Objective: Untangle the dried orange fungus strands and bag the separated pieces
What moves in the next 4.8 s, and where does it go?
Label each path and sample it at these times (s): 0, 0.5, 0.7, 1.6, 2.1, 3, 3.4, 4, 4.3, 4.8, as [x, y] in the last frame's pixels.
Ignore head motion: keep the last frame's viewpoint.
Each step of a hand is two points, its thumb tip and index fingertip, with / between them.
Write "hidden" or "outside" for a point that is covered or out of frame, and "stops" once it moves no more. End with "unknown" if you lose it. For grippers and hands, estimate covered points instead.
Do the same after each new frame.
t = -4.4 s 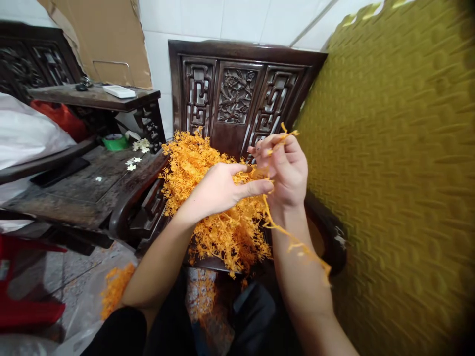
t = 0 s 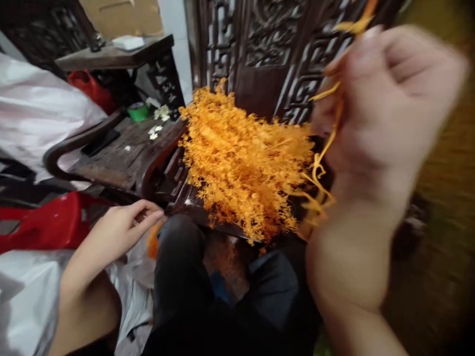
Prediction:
branched orange fungus strand: hidden [390, 128] [369, 128] [314, 124] [315, 122] [298, 116] [299, 122] [292, 100] [294, 82] [324, 82]
left hand: [163, 212]/[159, 215] [292, 129]/[297, 121] [260, 125]/[272, 126] [237, 75]/[238, 59] [274, 93]/[278, 43] [292, 102]/[274, 44] [273, 96]/[259, 67] [283, 94]/[272, 91] [286, 101]/[282, 106] [293, 107]/[284, 113]

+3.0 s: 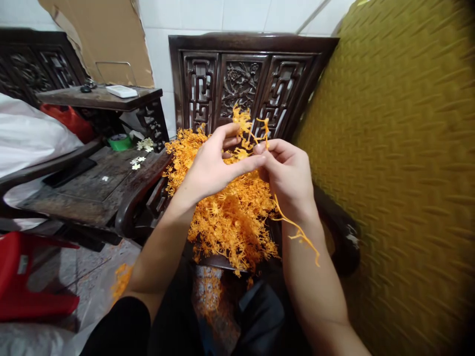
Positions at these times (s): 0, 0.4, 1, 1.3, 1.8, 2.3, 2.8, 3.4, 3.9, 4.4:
branched orange fungus strand: [264, 168] [266, 172] [259, 158] [259, 145] [276, 147] [290, 154] [276, 160] [269, 171] [260, 165] [274, 163]
handful of orange fungus tips: hidden hidden hidden hidden hidden [240, 139] [219, 149] [228, 155] [223, 157] [229, 160]
left hand: [259, 158]/[244, 122] [246, 152]/[235, 133] [253, 153]/[246, 150] [255, 157]/[253, 160] [260, 163]/[255, 167] [248, 134]/[233, 136] [230, 130]/[229, 141] [262, 161]/[258, 134] [256, 166]/[242, 155] [249, 168]/[246, 155]
right hand: [252, 145]/[256, 155] [255, 143]/[255, 151] [253, 145]/[254, 150] [254, 141]/[257, 148] [282, 131]/[284, 142] [281, 138]/[283, 145] [268, 143]/[267, 144] [265, 158]/[260, 164] [257, 164]/[252, 145] [261, 151]/[254, 150]

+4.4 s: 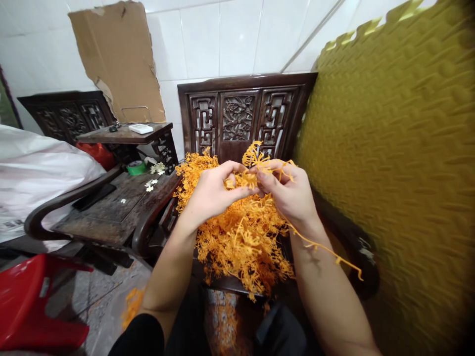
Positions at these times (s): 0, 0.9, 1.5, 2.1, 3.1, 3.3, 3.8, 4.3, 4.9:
branched orange fungus strand: [269, 183] [276, 196] [270, 182] [294, 188] [276, 200] [276, 200] [271, 194] [269, 195] [267, 192]
handful of orange fungus tips: [231, 181] [229, 181] [237, 182] [252, 201] [227, 177] [229, 178] [236, 181] [228, 178] [234, 183]
left hand: [249, 188]/[245, 176] [261, 186]/[251, 175] [250, 179]/[249, 179] [266, 197]/[255, 200] [236, 163]/[242, 161] [249, 161]/[257, 169] [273, 182]/[259, 173] [258, 168]/[253, 174] [260, 175]/[255, 183]
right hand: [255, 174]/[251, 173] [270, 170]/[267, 176] [260, 164]/[260, 167] [283, 153]/[286, 162] [260, 172]/[260, 163] [267, 165]/[260, 171] [261, 166]/[267, 169] [263, 165]/[260, 166] [261, 165]/[259, 172]

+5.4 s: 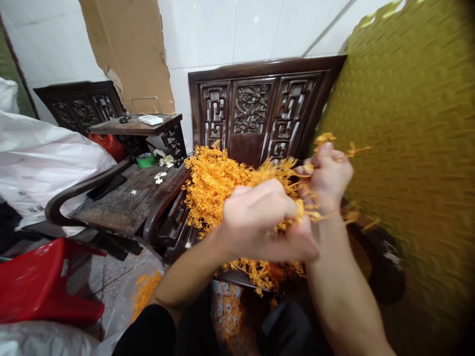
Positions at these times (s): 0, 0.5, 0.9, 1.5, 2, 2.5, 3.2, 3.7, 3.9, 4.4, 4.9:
branched orange fungus strand: [315, 183] [303, 209] [303, 205] [296, 208] [290, 205] [284, 203] [298, 236] [302, 223] [303, 219] [307, 209] [278, 166]
handful of orange fungus tips: [295, 212] [257, 167] [249, 174] [259, 171] [251, 181] [249, 177] [227, 182] [134, 295] hidden hidden hidden
left hand: [286, 196]/[279, 210] [269, 164]/[257, 175] [282, 170]/[263, 175] [268, 157]/[254, 176] [265, 163]/[255, 180] [258, 167]/[261, 164] [230, 169]/[242, 172] [149, 283]/[145, 283] unknown
right hand: [317, 141]/[318, 165] [277, 172]/[275, 172] [275, 174]/[273, 175] [295, 167]/[295, 176] [264, 176]/[265, 184] [264, 164]/[266, 176] [264, 177]/[266, 183] unknown

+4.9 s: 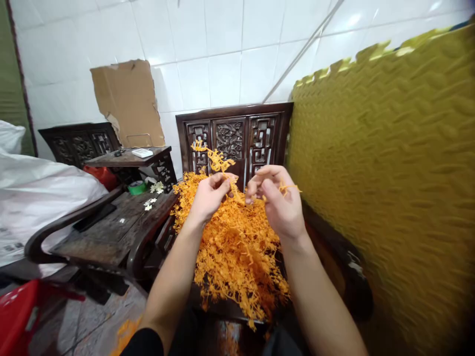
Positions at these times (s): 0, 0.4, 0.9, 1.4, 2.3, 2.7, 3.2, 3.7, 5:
branched orange fungus strand: [239, 190] [230, 198] [231, 208] [233, 217] [239, 196] [238, 193] [239, 190] [240, 194] [237, 188]
left hand: [237, 178]/[237, 179] [231, 185]/[226, 192] unknown
right hand: [260, 182]/[257, 175] [343, 188]/[261, 186] [258, 182]/[258, 183] [228, 199]/[228, 197] [240, 187]/[243, 190] [239, 185]/[241, 188] [239, 182]/[244, 187] [243, 182]/[245, 190] [237, 184]/[242, 193]

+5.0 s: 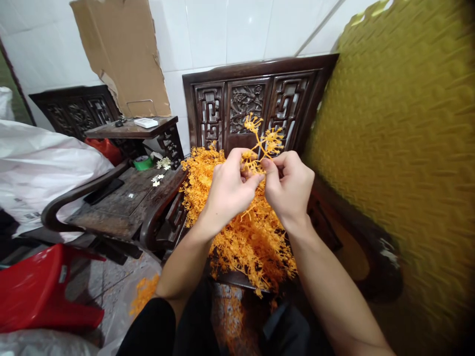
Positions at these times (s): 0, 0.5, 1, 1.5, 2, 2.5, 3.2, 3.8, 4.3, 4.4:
branched orange fungus strand: [263, 163] [300, 160] [262, 165] [260, 183] [260, 166] [264, 173] [251, 178] [256, 181] [255, 167] [254, 167]
handful of orange fungus tips: hidden [238, 158] [218, 168] [239, 175] [237, 168] [244, 171] [244, 176] [245, 160] hidden hidden
left hand: [261, 175]/[256, 158] [243, 156]/[245, 154] [224, 163]/[216, 159] [275, 181]/[267, 152] [265, 167]/[251, 169] [267, 174]/[251, 177] [251, 177]/[246, 178] [263, 154]/[261, 155] [245, 146]/[241, 170] [242, 145]/[239, 170]
right hand: [264, 158]/[269, 170] [299, 141]/[291, 154] [268, 160]/[266, 170] [259, 171]/[256, 180] [260, 162]/[258, 163] [271, 154]/[260, 162] [255, 166]/[254, 165] [254, 164]/[258, 164] [247, 166]/[251, 170] [246, 167]/[250, 172]

